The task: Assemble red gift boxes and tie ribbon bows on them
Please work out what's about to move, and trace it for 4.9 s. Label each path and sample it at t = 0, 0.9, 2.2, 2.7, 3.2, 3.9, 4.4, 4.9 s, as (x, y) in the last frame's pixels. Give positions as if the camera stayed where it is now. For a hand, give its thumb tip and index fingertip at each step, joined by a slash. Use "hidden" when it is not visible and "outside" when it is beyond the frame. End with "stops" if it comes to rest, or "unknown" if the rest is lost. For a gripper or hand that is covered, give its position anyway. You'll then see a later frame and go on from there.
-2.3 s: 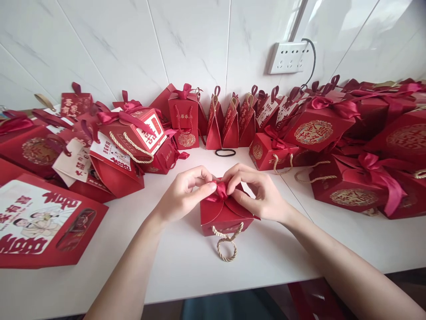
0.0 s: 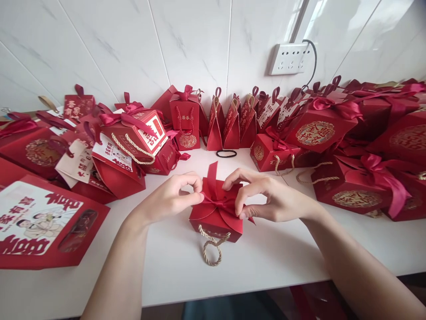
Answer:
red gift box with ribbon bow and rope handles: (218, 212) (223, 214) (228, 205) (231, 204) (225, 186) (223, 193) (221, 188) (221, 189)
left hand: (204, 195)/(192, 199) (211, 196)/(203, 187) (208, 205)/(203, 156) (213, 215)/(213, 166) (199, 171)/(197, 184) (216, 183)/(204, 186) (214, 186)/(213, 187) (213, 183)/(212, 180)
right hand: (240, 214)/(240, 220) (252, 191)/(255, 197) (244, 158)/(233, 162) (235, 170)/(239, 181) (241, 166)/(253, 196) (243, 171)/(245, 175) (233, 211)/(222, 163) (232, 212)/(219, 170)

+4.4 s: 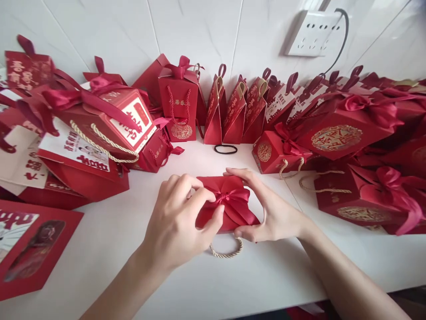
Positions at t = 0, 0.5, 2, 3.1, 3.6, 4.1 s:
left hand: (215, 203)/(213, 204) (215, 201)/(213, 196) (204, 191)/(187, 208) (199, 195)/(190, 207) (206, 198)/(215, 190) (213, 208)/(229, 200)
right hand: (236, 231)/(226, 172) (234, 233)/(222, 181) (237, 190)/(256, 206) (247, 180)/(265, 191) (248, 174)/(253, 191) (245, 205)/(252, 201)

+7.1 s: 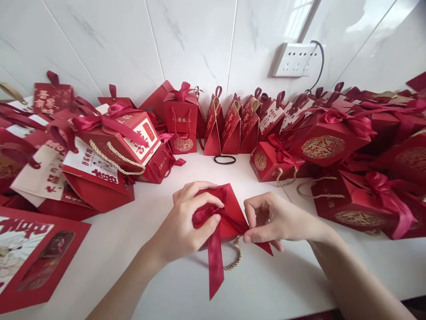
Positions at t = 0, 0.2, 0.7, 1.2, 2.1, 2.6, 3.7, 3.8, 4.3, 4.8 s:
left hand: (214, 214)/(222, 211) (215, 214)/(221, 210) (219, 212)/(223, 205) (218, 204)/(225, 204) (218, 206)/(221, 210) (219, 206)/(221, 209) (210, 200)/(200, 213) (208, 197)/(199, 212) (202, 195)/(197, 209) (199, 194)/(197, 206)
right hand: (241, 244)/(257, 232) (267, 272)/(264, 262) (212, 258)/(207, 299) (209, 264)/(210, 306) (222, 278)/outside (267, 185)/(260, 193) (237, 189)/(247, 201) (237, 189)/(248, 201) (238, 187)/(244, 199) (239, 186)/(243, 199)

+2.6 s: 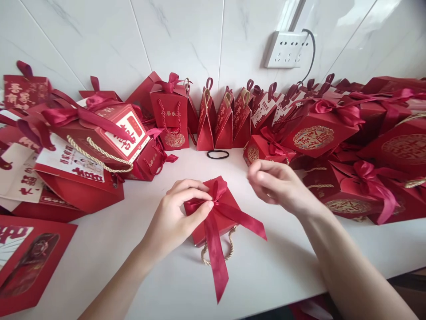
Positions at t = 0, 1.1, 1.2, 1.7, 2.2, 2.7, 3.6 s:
red gift box with ribbon bow and rope handles: (213, 212) (214, 205) (214, 205) (216, 203) (214, 202) (216, 202) (214, 210)
left hand: (210, 201)/(213, 204) (201, 195)/(191, 209) (199, 193)/(190, 208) (193, 190)/(188, 205) (190, 189)/(188, 203) (192, 193)/(205, 187) (203, 199)/(213, 201)
right hand: (257, 177)/(251, 186) (228, 183)/(238, 195) (228, 183)/(239, 195) (229, 180)/(236, 193) (230, 179)/(235, 193) (229, 187)/(230, 191) (228, 199)/(225, 197)

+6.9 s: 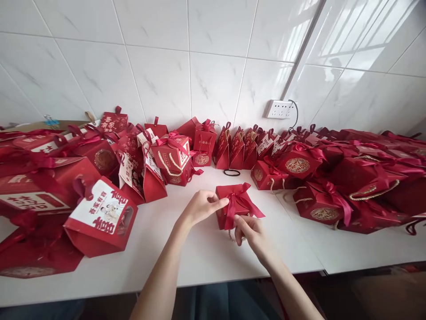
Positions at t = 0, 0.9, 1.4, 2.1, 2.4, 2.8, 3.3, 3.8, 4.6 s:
red gift box with ribbon bow and rope handles: (234, 206) (241, 209) (238, 199) stops
left hand: (227, 198)/(215, 209) (230, 190)/(217, 197) (224, 186)/(215, 198) (222, 188)/(217, 197) (230, 194)/(237, 190) stops
right hand: (233, 211)/(239, 238) (250, 190)/(264, 200) (249, 182)/(254, 195) (264, 180)/(262, 192) (254, 204)/(255, 202) (258, 206)/(254, 201) (256, 201)/(255, 197) (255, 195)/(257, 199) (254, 197)/(257, 200)

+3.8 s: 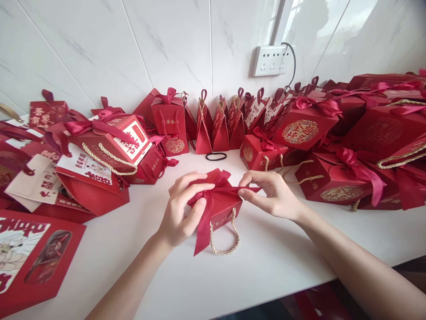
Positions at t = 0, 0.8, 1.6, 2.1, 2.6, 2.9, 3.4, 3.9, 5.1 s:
right hand: (238, 190)/(243, 196) (234, 196)/(241, 199) (251, 214)/(260, 212) (256, 163)/(250, 197) (244, 209)/(257, 218) (252, 206)/(260, 218) (255, 218)/(261, 233) (248, 219)/(251, 231) (246, 219)/(247, 236)

